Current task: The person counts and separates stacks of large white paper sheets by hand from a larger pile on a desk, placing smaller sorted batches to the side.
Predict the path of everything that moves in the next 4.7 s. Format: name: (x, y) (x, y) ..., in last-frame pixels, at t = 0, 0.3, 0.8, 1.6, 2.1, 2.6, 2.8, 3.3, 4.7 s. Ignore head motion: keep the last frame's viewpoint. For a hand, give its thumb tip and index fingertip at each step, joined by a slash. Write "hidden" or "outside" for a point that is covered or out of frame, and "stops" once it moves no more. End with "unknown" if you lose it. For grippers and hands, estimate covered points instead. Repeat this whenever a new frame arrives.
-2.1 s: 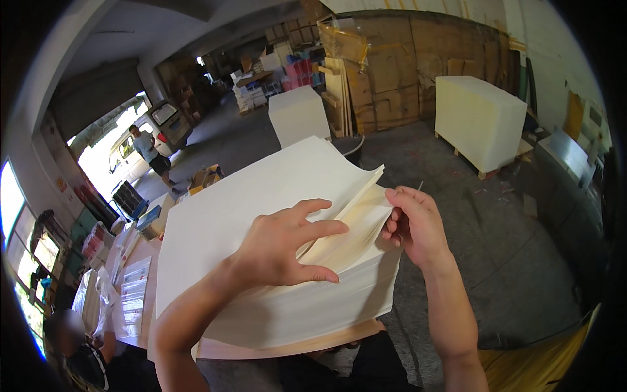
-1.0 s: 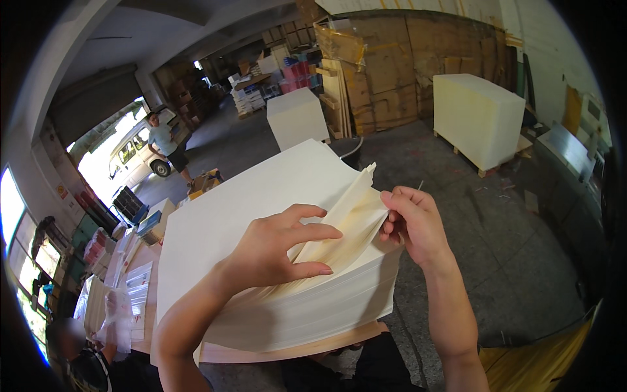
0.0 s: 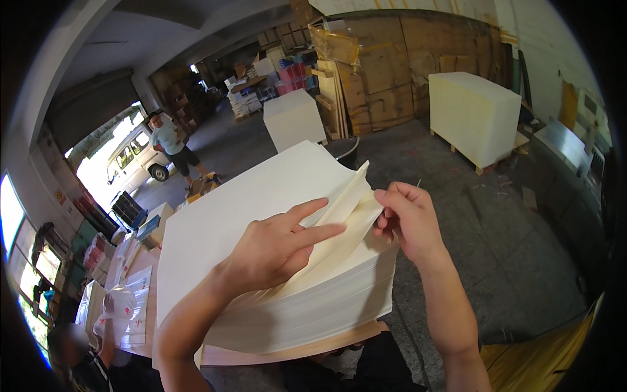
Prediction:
left hand: (312, 260)/(332, 234) (324, 275)/(335, 237) (323, 278)/(352, 240) (324, 248)/(346, 220) (330, 277)/(343, 233) (318, 251)/(341, 226) (319, 252)/(340, 229) (322, 255)/(341, 226) (327, 268)/(339, 230)
right hand: (376, 191)/(387, 213) (381, 187)/(388, 210) (349, 286)/(341, 267) (374, 221)/(395, 227) (377, 192)/(391, 218) (379, 194)/(390, 222) (377, 192)/(386, 218) (380, 192)/(389, 220) (379, 234)/(391, 232)

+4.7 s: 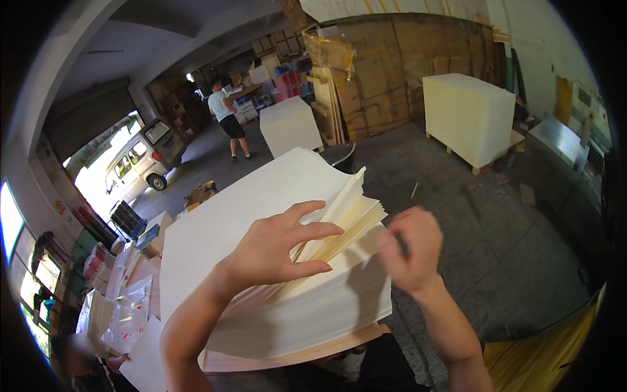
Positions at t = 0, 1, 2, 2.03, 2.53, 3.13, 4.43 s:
left hand: (324, 270)/(335, 232) (326, 247)/(348, 221) (324, 268)/(345, 231) (322, 264)/(344, 231) (331, 277)/(338, 238) (324, 255)/(340, 233) (335, 273)/(360, 231)
right hand: (373, 235)/(385, 233) (369, 218)/(390, 229) (379, 197)/(384, 226) (379, 197)/(385, 226) (374, 204)/(384, 225) (371, 203)/(382, 226) (359, 278)/(354, 256)

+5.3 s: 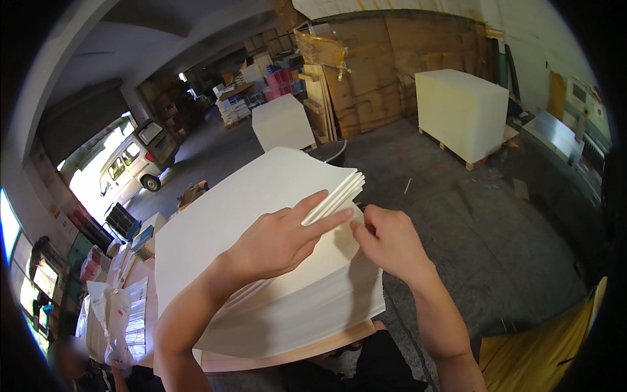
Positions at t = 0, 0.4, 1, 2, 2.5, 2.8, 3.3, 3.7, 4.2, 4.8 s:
left hand: (315, 244)/(338, 213) (322, 266)/(335, 227) (320, 268)/(338, 228) (322, 266)/(336, 231) (327, 268)/(334, 234) (319, 253)/(337, 226) (327, 269)/(337, 232) (326, 268)/(341, 230) (326, 263)/(347, 225) (326, 251)/(335, 207)
right hand: (354, 219)/(371, 233) (361, 201)/(370, 225) (364, 201)/(373, 229) (365, 203)/(372, 228) (365, 203)/(371, 224) (363, 207)/(369, 229) (366, 204)/(371, 223) (348, 270)/(347, 254) (350, 276)/(341, 254) (373, 247)/(395, 246)

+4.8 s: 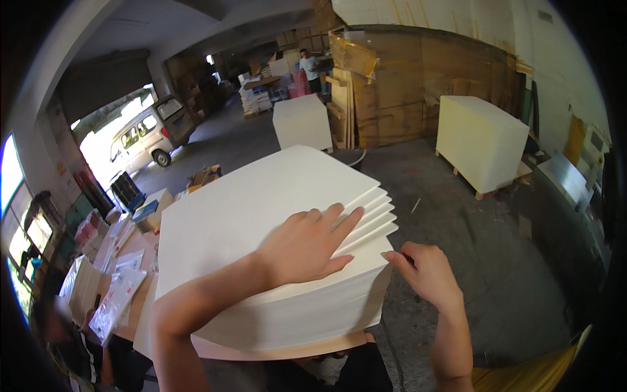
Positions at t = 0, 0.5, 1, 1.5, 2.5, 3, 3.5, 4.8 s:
fanned batch of white paper sheets: (269, 218) (250, 219) (273, 215) (270, 216) (272, 216) (272, 217) (272, 216) (232, 238)
left hand: (343, 255)/(360, 213) (343, 245)/(355, 234) (344, 278)/(359, 234) (335, 259)/(361, 230) (335, 253)/(361, 230) (340, 273)/(354, 239) (337, 262)/(356, 237) (262, 277)/(265, 239)
right hand: (388, 258)/(408, 262) (386, 223)/(399, 245) (385, 218)/(393, 242) (389, 218)/(391, 244) (378, 221)/(383, 244) (385, 218)/(387, 241) (385, 217)/(387, 238) (328, 298)/(335, 252)

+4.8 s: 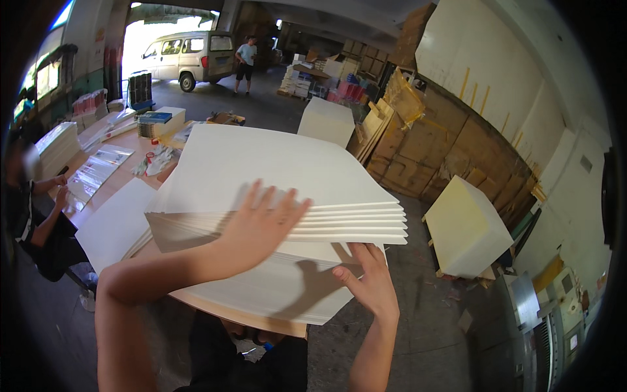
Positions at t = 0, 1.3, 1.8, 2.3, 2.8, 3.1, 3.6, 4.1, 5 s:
fanned batch of white paper sheets: (272, 181) (255, 213) (260, 216) (135, 188) (49, 195) (73, 193) (106, 209) (115, 218) (115, 218)
left hand: (274, 229)/(302, 198) (143, 229)/(176, 232) (195, 222)/(203, 215) (103, 237)/(100, 211) (61, 273)/(55, 262) (74, 258)/(73, 250) (94, 258)/(98, 258) (86, 266)/(87, 264) (142, 199)/(151, 187)
right hand: (330, 271)/(347, 239) (328, 275)/(347, 242) (398, 244)/(380, 218) (253, 190)/(241, 180) (105, 221)/(113, 214) (118, 221)/(126, 217) (139, 237)/(149, 236) (187, 335)/(187, 332) (384, 256)/(378, 242)

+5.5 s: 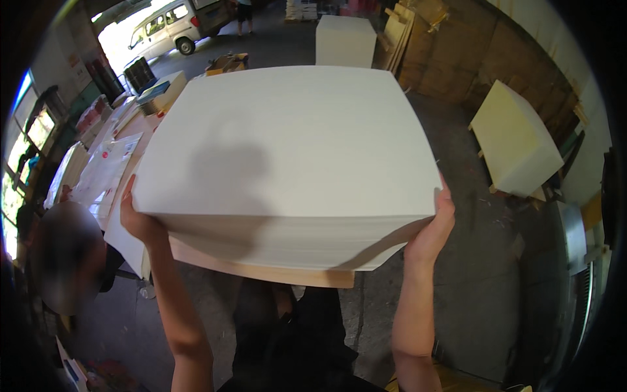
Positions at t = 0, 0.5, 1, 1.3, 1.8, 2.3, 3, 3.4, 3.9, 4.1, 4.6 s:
tall stack of white paper: (289, 169) (287, 174) (301, 170) (306, 181) (297, 175) (274, 179) (277, 171) stops
left hand: (125, 196)/(132, 175) (144, 218)/(146, 201) (206, 239)/(209, 229) (203, 249)/(209, 241) (183, 249)/(191, 239) (127, 215)/(135, 195) (357, 215)/(353, 203) (361, 221)/(360, 216) (356, 209)/(365, 203) (354, 228)/(366, 203) (341, 251)/(368, 205)
right hand: (447, 189)/(429, 166) (389, 236)/(382, 237) (376, 255)/(368, 254) unknown

